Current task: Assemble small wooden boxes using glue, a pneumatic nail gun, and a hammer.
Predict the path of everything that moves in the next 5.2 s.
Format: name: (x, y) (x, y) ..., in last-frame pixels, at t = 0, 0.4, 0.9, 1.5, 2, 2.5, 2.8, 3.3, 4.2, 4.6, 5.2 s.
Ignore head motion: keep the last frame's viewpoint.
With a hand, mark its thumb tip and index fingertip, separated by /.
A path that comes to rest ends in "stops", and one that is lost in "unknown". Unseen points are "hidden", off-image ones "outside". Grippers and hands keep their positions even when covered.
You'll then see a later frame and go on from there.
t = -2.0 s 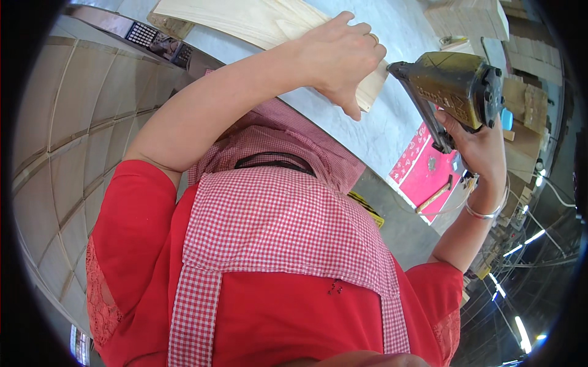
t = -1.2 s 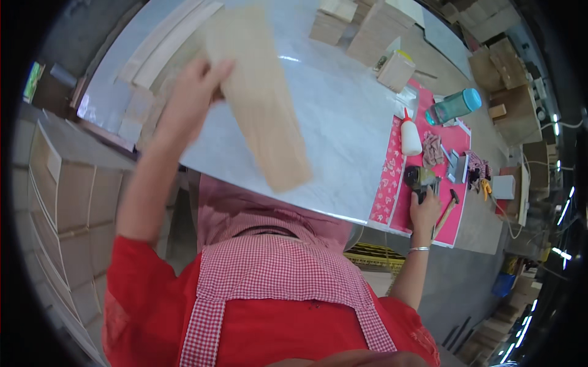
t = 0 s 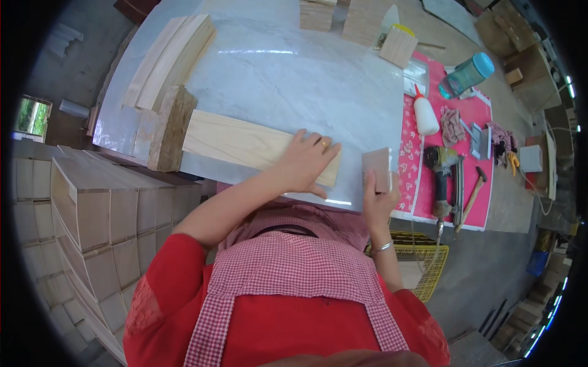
pneumatic nail gun: (444, 179) (444, 179) (444, 179) (444, 179) (444, 179) (444, 179) (444, 179) (444, 179) (453, 178) (408, 197) (391, 195)
long wooden board with an end piece: (260, 147) (266, 138) (281, 142) (280, 142) (279, 141) (282, 139) (281, 141) (284, 142) (265, 132) (262, 138) (266, 139)
small wooden end panel: (377, 170) (369, 168) (373, 165) (376, 162) (395, 165) (400, 167) (404, 167) (405, 166) (322, 191) (311, 195) (313, 192)
left hand: (324, 188)/(337, 146) (327, 178)/(341, 131) (336, 178)/(350, 127) unknown
right hand: (373, 170)/(380, 166) (344, 164)/(362, 141) (329, 160)/(353, 135) (328, 160)/(353, 136) (328, 180)/(358, 132) (333, 217)/(352, 175) (385, 179)/(391, 178) (449, 125)/(453, 130) (448, 187)/(455, 183) (418, 205)/(425, 183) (416, 198)/(423, 176)

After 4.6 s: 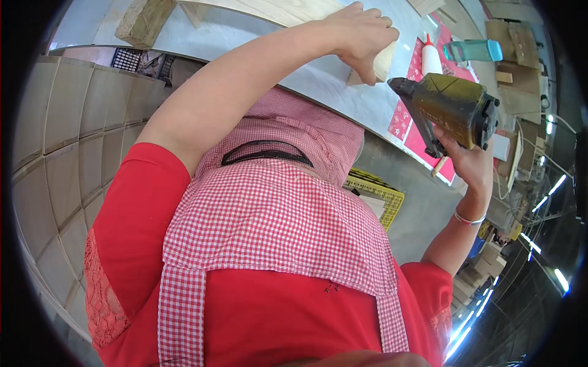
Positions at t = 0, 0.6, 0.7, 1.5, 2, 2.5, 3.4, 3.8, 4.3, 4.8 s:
pneumatic nail gun: (450, 112) (445, 101) (446, 100) (453, 57) (459, 58) (448, 116) (430, 110) stops
long wooden board with an end piece: (294, 9) (297, 13) (296, 13) (290, 11) (291, 8) (305, 30) (293, 50) (281, 47) stops
small wooden end panel: (356, 78) (355, 77) (355, 77) (357, 75) (360, 73) (427, 38) (389, 69) (395, 68) stops
white glue bottle with red nozzle: (431, 59) (431, 59) (431, 59) (431, 59) (431, 59) (431, 59) (468, 55) (303, 24) (280, 13) outside
left hand: (367, 76)/(380, 37) (368, 75)/(380, 40) (368, 76)/(380, 40) (366, 78)/(374, 41) (371, 66)/(375, 30) (327, 61)/(332, 51) (337, 81)/(340, 46) (328, 73)/(325, 41) (333, 75)/(330, 40) (329, 78)/(327, 41)
right hand: (438, 128)/(446, 111) (437, 122)/(444, 104) (436, 122)/(444, 104) (442, 82)/(448, 70) (447, 81)/(451, 74) (436, 129)/(453, 123) (461, 58)/(468, 62) (320, 36)/(351, 8) (293, 25)/outside outside

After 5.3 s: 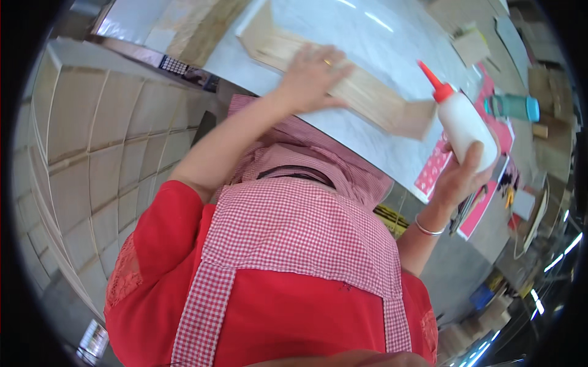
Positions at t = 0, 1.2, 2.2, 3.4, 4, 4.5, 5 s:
white glue bottle with red nozzle: (464, 127) (473, 142) (464, 121) (473, 125) stops
long pale wooden board: hidden hidden outside (415, 57) (370, 52) (361, 63) (366, 65)
left hand: (344, 104)/(353, 67) (333, 95)/(343, 56) outside (410, 101)/(450, 64) (409, 124)/(448, 84) (394, 124)/(428, 87) (395, 128)/(428, 91)
right hand: (470, 140)/(479, 127) (471, 143)/(489, 140) (467, 142)/(473, 147) (472, 131)/(473, 117) (431, 143)/(456, 122) (382, 132)/(412, 95) (382, 132)/(411, 97)

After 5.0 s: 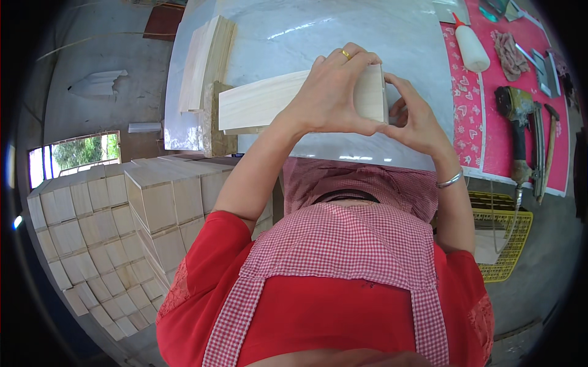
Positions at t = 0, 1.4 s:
right hand: (379, 130)/(385, 77) (373, 152)/(383, 98)

